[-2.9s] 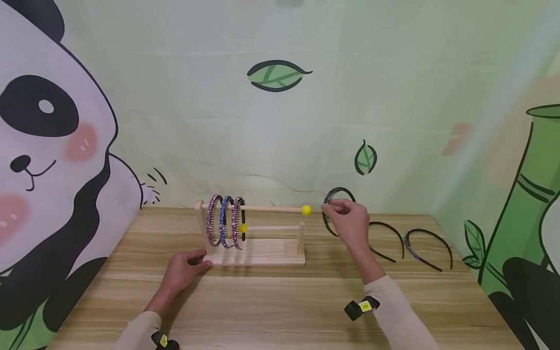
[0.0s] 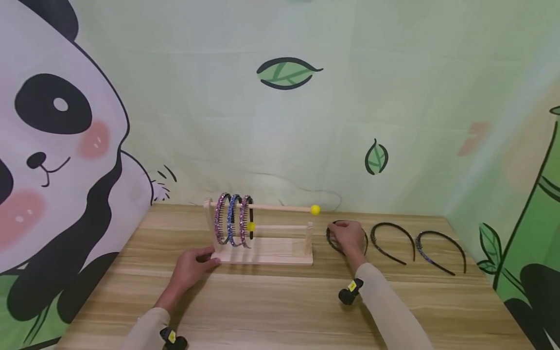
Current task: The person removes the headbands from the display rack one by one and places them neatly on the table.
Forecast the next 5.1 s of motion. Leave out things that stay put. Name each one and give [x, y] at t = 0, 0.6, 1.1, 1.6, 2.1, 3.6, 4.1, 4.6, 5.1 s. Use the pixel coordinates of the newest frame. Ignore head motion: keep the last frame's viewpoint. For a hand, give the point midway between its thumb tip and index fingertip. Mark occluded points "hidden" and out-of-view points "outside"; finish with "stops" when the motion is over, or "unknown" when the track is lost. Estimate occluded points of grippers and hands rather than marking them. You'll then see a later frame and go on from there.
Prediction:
pink rhinestone headband: [247, 221] [247, 221] [247, 221] [247, 221] [247, 221] [247, 221] [248, 219] [252, 215] [257, 208]
right hand: [324, 220] [332, 208] [332, 203] [315, 205] [277, 212] [243, 214] [244, 213] [249, 209] [254, 206]

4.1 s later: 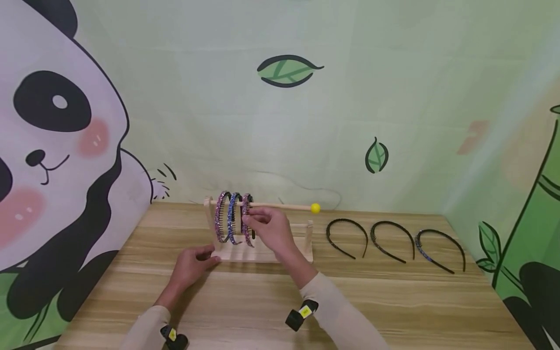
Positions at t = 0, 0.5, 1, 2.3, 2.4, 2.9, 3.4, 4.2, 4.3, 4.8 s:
pink rhinestone headband: [248, 218] [252, 213] [257, 207] [293, 196] [296, 196] [312, 193] [340, 196] [380, 207] [385, 209] [411, 226]
right hand: [244, 212] [249, 208] [254, 204] [288, 194] [291, 193] [306, 191] [327, 192] [360, 202] [364, 204] [382, 219]

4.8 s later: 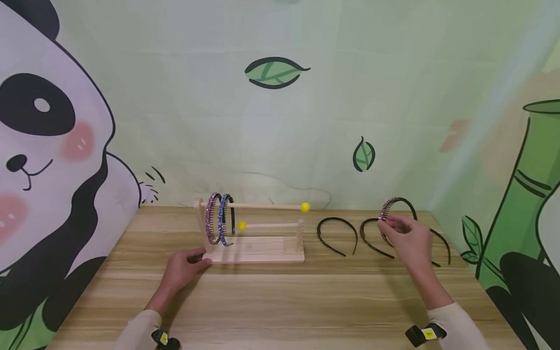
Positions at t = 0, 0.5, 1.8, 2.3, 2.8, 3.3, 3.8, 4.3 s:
pink rhinestone headband: [398, 222] [423, 246] [457, 292] [458, 298] stops
right hand: [370, 216] [390, 236] [416, 274] [412, 277] [415, 273] [408, 258] [371, 240] [325, 229]

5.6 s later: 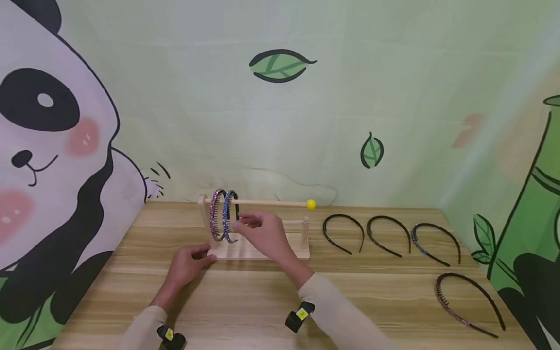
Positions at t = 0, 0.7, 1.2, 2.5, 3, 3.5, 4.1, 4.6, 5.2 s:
blue rhinestone headband: [230, 215] [230, 215] [230, 215] [250, 197] [277, 191] [303, 193] [329, 200] [357, 210] [384, 239]
right hand: [235, 215] [227, 211] [226, 212] [247, 194] [272, 189] [294, 191] [314, 198] [336, 206] [357, 226]

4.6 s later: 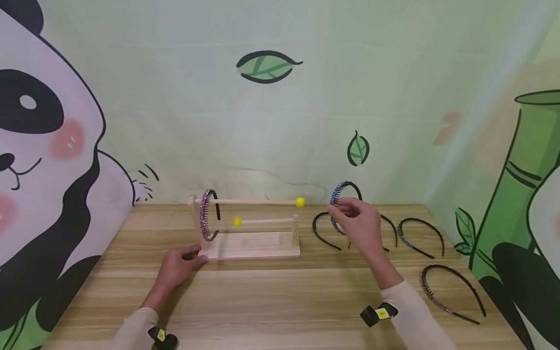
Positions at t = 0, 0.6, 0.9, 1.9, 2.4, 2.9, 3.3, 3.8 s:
blue rhinestone headband: [345, 207] [371, 234] [377, 249] [389, 271] stops
right hand: [324, 203] [345, 223] [351, 233] [356, 253] [356, 256] [357, 253] [356, 238] [332, 224]

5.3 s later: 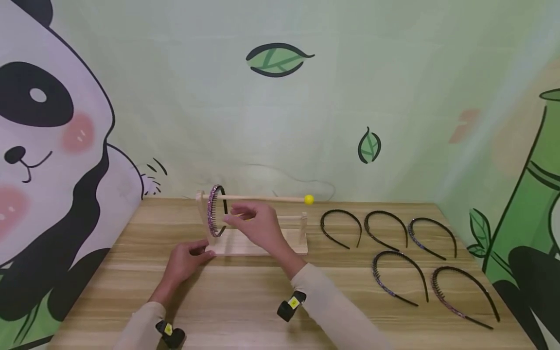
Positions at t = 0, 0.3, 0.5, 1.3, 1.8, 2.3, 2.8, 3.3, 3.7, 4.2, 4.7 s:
purple-pink rhinestone headband: [216, 210] [216, 210] [215, 210] [215, 211] [218, 205] [225, 198] [247, 191] [275, 189] [296, 188] [317, 194] [329, 202]
right hand: [228, 209] [220, 208] [214, 209] [213, 211] [216, 203] [224, 195] [245, 189] [270, 189] [289, 187] [307, 192] [316, 200]

